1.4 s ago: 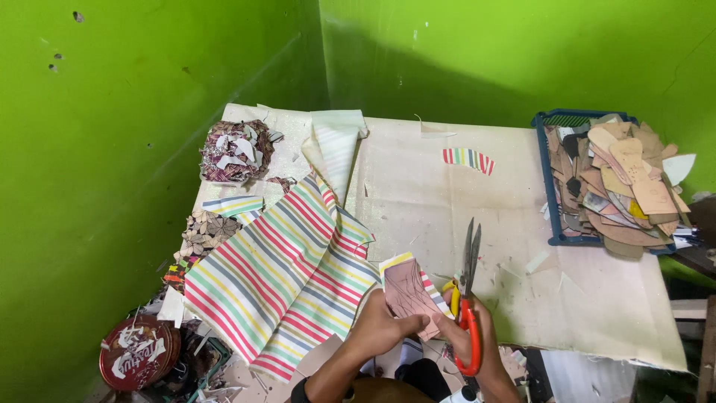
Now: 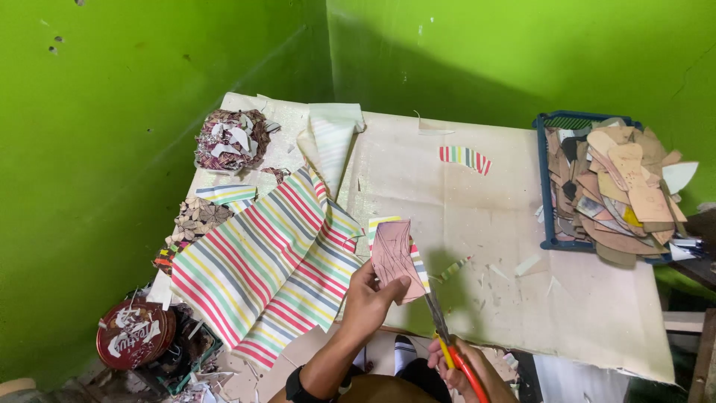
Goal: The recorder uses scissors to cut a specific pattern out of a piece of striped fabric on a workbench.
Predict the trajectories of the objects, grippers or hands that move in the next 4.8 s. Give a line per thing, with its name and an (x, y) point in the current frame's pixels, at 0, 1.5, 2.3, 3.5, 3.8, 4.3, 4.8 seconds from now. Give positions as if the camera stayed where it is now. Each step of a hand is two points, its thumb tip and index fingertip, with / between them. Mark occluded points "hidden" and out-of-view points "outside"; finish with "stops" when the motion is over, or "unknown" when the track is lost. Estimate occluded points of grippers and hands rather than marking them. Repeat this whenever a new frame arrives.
scissors with red and yellow handles: (443, 334) (491, 350) (493, 346) (489, 337) (493, 338) (487, 333) (488, 331)
pink pattern template: (395, 260) (451, 294) (451, 295) (461, 299) stops
small striped fabric piece: (409, 255) (441, 280) (440, 281) (452, 286) (454, 288) (455, 285) (452, 282)
left hand: (406, 280)/(405, 266) (466, 310)/(459, 293) (464, 309)/(457, 293) (478, 316)/(471, 303) stops
right hand: (454, 350)/(433, 347) (511, 369)/(485, 369) (517, 387)/(492, 376) (495, 362)/(491, 361) (499, 373)/(490, 362) (495, 355)/(485, 354) (504, 363)/(481, 350)

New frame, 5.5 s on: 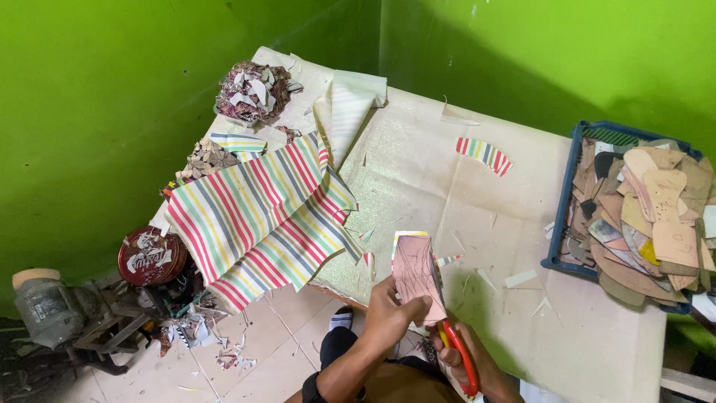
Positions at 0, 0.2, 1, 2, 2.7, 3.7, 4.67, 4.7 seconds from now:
scissors with red and yellow handles: (445, 325) (445, 317) (475, 285) (469, 327) (453, 336) (447, 340) (441, 343) (441, 343)
pink pattern template: (416, 278) (414, 271) (425, 269) (405, 275) (418, 295) (417, 298) stops
small striped fabric piece: (412, 264) (410, 258) (418, 246) (415, 264) (429, 288) (430, 294) stops
left hand: (427, 298)/(426, 288) (424, 293)/(423, 281) (436, 289)/(435, 272) (398, 258)/(402, 248) (412, 280)/(415, 273) (412, 281)/(417, 269) stops
right hand: (448, 350)/(434, 336) (449, 353)/(433, 329) (444, 296)/(453, 292) (471, 340)/(461, 345) (453, 361)/(444, 353) (441, 359)/(445, 339) (437, 367)/(438, 358) (438, 368)/(439, 360)

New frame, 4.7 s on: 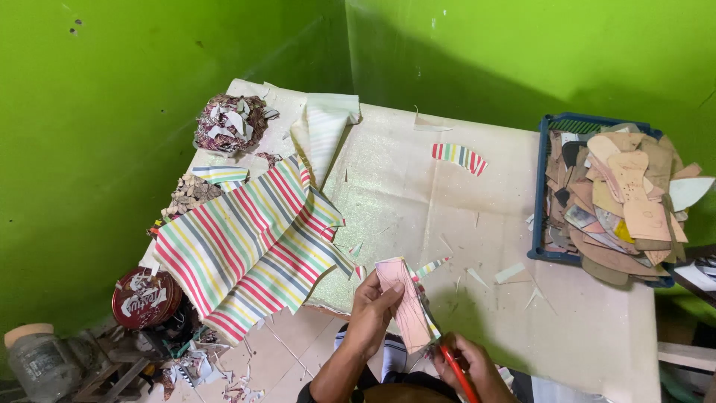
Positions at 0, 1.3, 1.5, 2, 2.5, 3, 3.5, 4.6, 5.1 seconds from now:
scissors with red and yellow handles: (440, 343) (464, 309) (462, 323) (456, 335) (446, 334) (413, 333) (360, 341) (327, 343) (335, 337)
pink pattern template: (405, 303) (379, 277) (382, 276) (394, 284) (404, 290) (371, 291) (323, 295) (286, 296) (290, 291)
small striped fabric piece: (418, 300) (387, 268) (390, 266) (402, 276) (412, 281) (382, 283) (333, 288) (295, 286) (296, 281)
left hand: (400, 284)/(405, 269) (369, 264)/(371, 253) (372, 261)/(373, 253) (386, 267)/(388, 256) (395, 272)/(396, 261) (364, 273)/(366, 262) (316, 276)/(320, 266) (283, 276)/(291, 266) (287, 272)/(295, 260)
right hand: (440, 369)/(440, 360) (474, 338)/(461, 323) (477, 337)/(454, 333) (465, 358)/(451, 341) (451, 344)/(438, 332) (415, 352)/(404, 332) (354, 354)/(356, 332) (311, 349)/(323, 325) (317, 338)/(329, 320)

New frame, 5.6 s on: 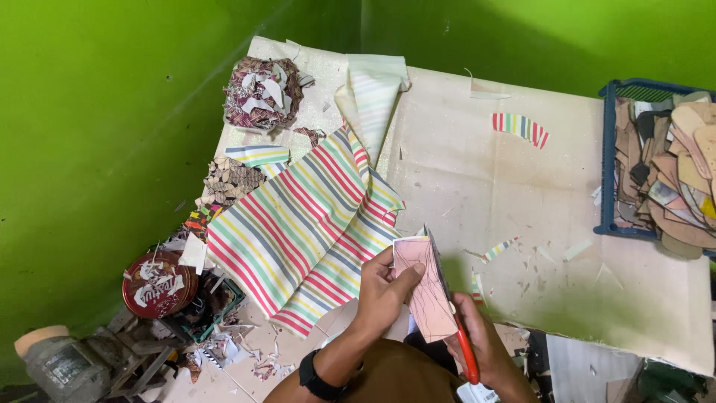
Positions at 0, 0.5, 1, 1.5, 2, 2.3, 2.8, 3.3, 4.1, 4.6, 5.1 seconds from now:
scissors with red and yellow handles: (453, 310) (454, 294) (482, 257) (465, 281) (472, 293) (471, 308) (472, 331) (474, 335) (467, 341) (463, 295) (479, 261)
pink pattern template: (425, 289) (428, 280) (422, 265) (435, 272) (443, 287) (443, 290) (444, 289) (444, 291) (437, 298) (431, 293) (426, 295)
left hand: (420, 266)/(423, 254) (425, 257)/(430, 244) (421, 241)/(425, 226) (438, 252)/(424, 216) (448, 270)/(454, 255) (445, 273)/(452, 256) (443, 276)/(446, 255) (441, 275)/(444, 253) (433, 284)/(437, 261) (424, 279)/(427, 260) (428, 281)/(418, 250)
right hand: (443, 327)/(441, 300) (444, 314)/(444, 283) (479, 278)/(490, 264) (462, 311)/(466, 282) (468, 324)/(472, 290) (463, 331)/(466, 295) (453, 329)/(460, 292) (458, 329)/(452, 294) (451, 344)/(449, 310) (460, 320)/(459, 295) (476, 276)/(494, 269)

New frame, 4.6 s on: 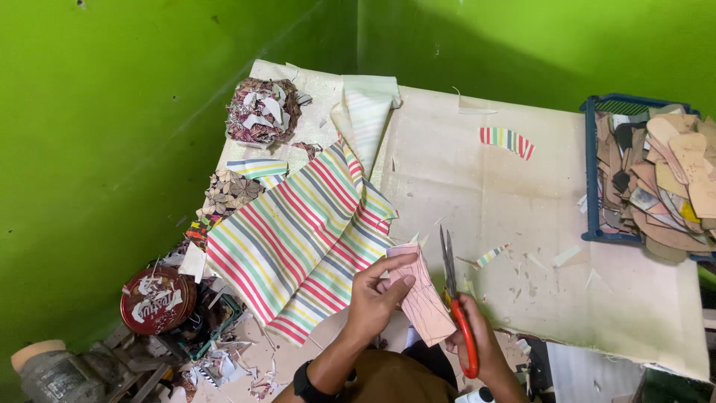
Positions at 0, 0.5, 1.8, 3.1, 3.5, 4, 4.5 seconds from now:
scissors with red and yellow handles: (453, 298) (470, 266) (474, 260) stops
pink pattern template: (421, 296) (415, 298) (459, 306) (517, 279) stops
small striped fabric piece: hidden hidden (461, 280) (534, 225) (507, 180) (524, 122) (518, 142)
left hand: (411, 279)/(414, 260) (415, 280)/(406, 252) (457, 272)/(471, 276) (542, 228)/(527, 214) (483, 226)/(482, 224) (439, 251)/(439, 253) (369, 275)/(369, 274)
right hand: (450, 322)/(450, 298) (467, 280)/(484, 273) (505, 285)/(511, 271) (549, 225)/(542, 226) (534, 181)/(528, 181) (540, 135)/(538, 135) (543, 172)/(541, 166)

